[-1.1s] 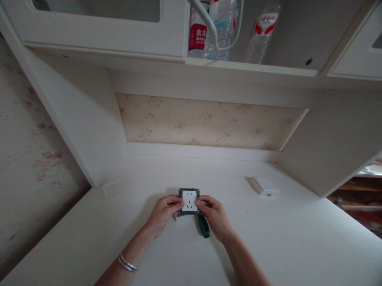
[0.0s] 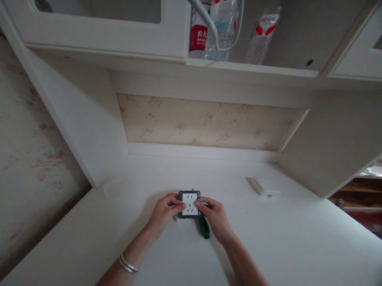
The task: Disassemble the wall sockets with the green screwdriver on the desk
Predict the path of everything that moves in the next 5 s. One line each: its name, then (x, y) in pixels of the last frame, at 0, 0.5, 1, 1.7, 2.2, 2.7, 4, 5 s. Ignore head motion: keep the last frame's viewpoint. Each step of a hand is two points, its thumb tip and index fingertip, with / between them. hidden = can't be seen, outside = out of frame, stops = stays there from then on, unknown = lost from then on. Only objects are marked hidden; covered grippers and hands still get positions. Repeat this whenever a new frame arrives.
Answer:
left hand: (185, 205)/(183, 206) (184, 202)/(184, 201) (184, 201)/(185, 201) (185, 202)/(183, 203) (184, 200)/(187, 200) (186, 204)/(184, 205) (185, 206)/(189, 206) (169, 195)/(170, 193)

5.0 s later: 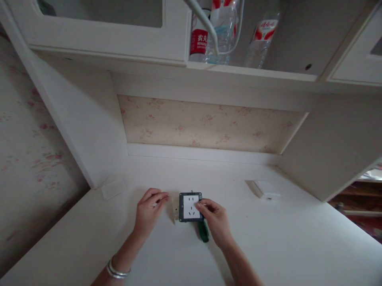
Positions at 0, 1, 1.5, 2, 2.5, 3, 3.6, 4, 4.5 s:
white socket module with dark frame: (190, 207) (148, 177) (141, 170) (141, 170) (141, 168) (143, 158) (134, 156) stops
open white back box: (178, 211) (178, 211) (178, 211) (178, 211) (178, 211) (179, 205) (162, 173) (149, 162) (149, 159)
left hand: (168, 197)/(169, 195) (126, 180)/(128, 181) (124, 178)/(125, 180) (129, 182)/(132, 180) (139, 181)/(141, 176) (152, 169)/(149, 165) (144, 181)/(144, 174) (141, 190)/(143, 184) (145, 195)/(149, 194)
right hand: (198, 204)/(197, 205) (151, 170)/(152, 171) (147, 165)/(148, 166) (136, 184)/(135, 183) (151, 174)/(149, 173) (184, 219)/(182, 215) (162, 180)/(162, 182) (150, 168)/(148, 168) (182, 172)/(179, 170)

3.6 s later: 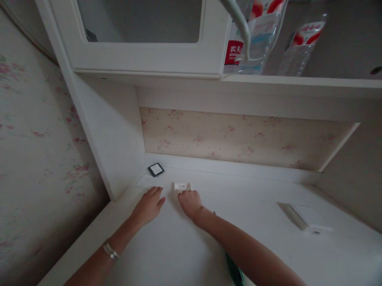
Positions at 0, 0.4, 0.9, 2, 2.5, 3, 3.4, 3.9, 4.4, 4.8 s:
open white back box: (181, 189) (167, 174) stops
white boxed wall switch: (310, 219) (310, 219) (310, 219) (289, 215) (208, 223) (205, 230) (204, 233) stops
white square cover frame: hidden hidden hidden hidden (212, 222) (209, 232) (208, 235) (209, 235) (183, 202) (211, 205)
left hand: (163, 198)/(163, 189) (162, 210)/(164, 203) (167, 218)/(170, 215) (206, 235)/(207, 228) (207, 246)/(195, 211) (204, 252)/(197, 217) (202, 256)/(200, 222) (201, 252)/(196, 217) (179, 209)/(171, 188) (180, 202)/(188, 195)
right hand: (183, 198)/(182, 200) (170, 183)/(167, 182) (204, 190)/(200, 187) (285, 220)/(305, 211) (210, 237)/(223, 212) (217, 246)/(217, 226) (218, 249)/(215, 231) (219, 249)/(216, 232) (224, 239)/(220, 229) (226, 237)/(219, 231)

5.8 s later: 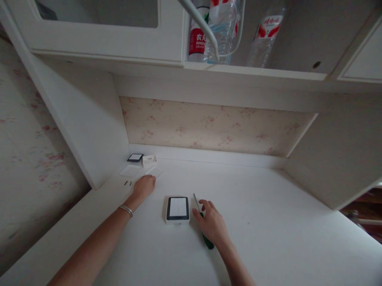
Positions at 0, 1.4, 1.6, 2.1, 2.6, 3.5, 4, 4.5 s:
green screwdriver: (207, 239) (209, 204) (205, 199) (218, 212) (203, 200) (219, 213) (211, 205) (220, 215)
white switch rocker: (182, 207) (182, 206) (182, 207) (183, 213) stops
left hand: (155, 180)/(156, 183) (178, 210)/(177, 193) (180, 219)/(179, 196) (182, 228)/(185, 204) stops
right hand: (197, 209)/(199, 203) (214, 199)/(209, 196) (222, 210)/(212, 191) (228, 199)/(226, 205) (201, 187)/(203, 194) (227, 200)/(225, 206) (212, 192)/(212, 199) (225, 203)/(225, 208)

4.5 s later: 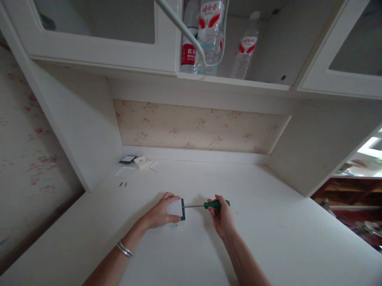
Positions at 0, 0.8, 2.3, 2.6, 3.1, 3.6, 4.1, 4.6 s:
green screwdriver: (211, 205) (210, 198) (212, 211) (211, 208) (203, 203) (200, 199) (200, 205) (197, 203)
white switch rocker: (178, 207) (178, 208) (171, 193) (165, 190) (156, 180) stops
left hand: (179, 221)/(182, 199) (182, 222)/(184, 199) (173, 203)/(174, 187) (165, 200)/(166, 184) (159, 186)/(160, 177) (170, 225)/(171, 200) (170, 221)/(171, 201) (170, 221)/(171, 200)
right hand: (216, 195)/(215, 200) (210, 206)/(208, 200) (218, 208)/(218, 207) (218, 204)/(215, 204) (207, 196)/(202, 200) (203, 190)/(199, 196) (203, 194)/(201, 200) (198, 195)/(197, 200)

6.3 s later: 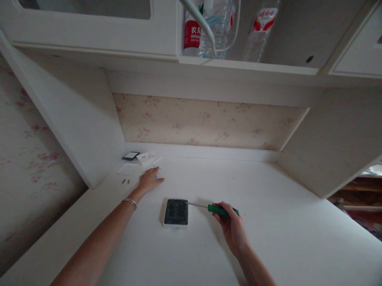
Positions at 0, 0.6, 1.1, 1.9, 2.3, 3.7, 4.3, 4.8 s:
green screwdriver: (216, 209) (215, 198) (194, 195) (176, 199) (183, 188) (182, 193) (185, 193) (182, 191)
white switch rocker: (153, 181) (146, 175) stops
left hand: (163, 178)/(160, 169) (168, 230)/(169, 200) stops
right hand: (223, 204)/(220, 206) (226, 180)/(222, 187) (200, 172)/(196, 183) (167, 181)/(171, 191) (175, 175)/(184, 178) (177, 195)/(183, 185) (176, 185)/(188, 182) (180, 192)/(180, 184)

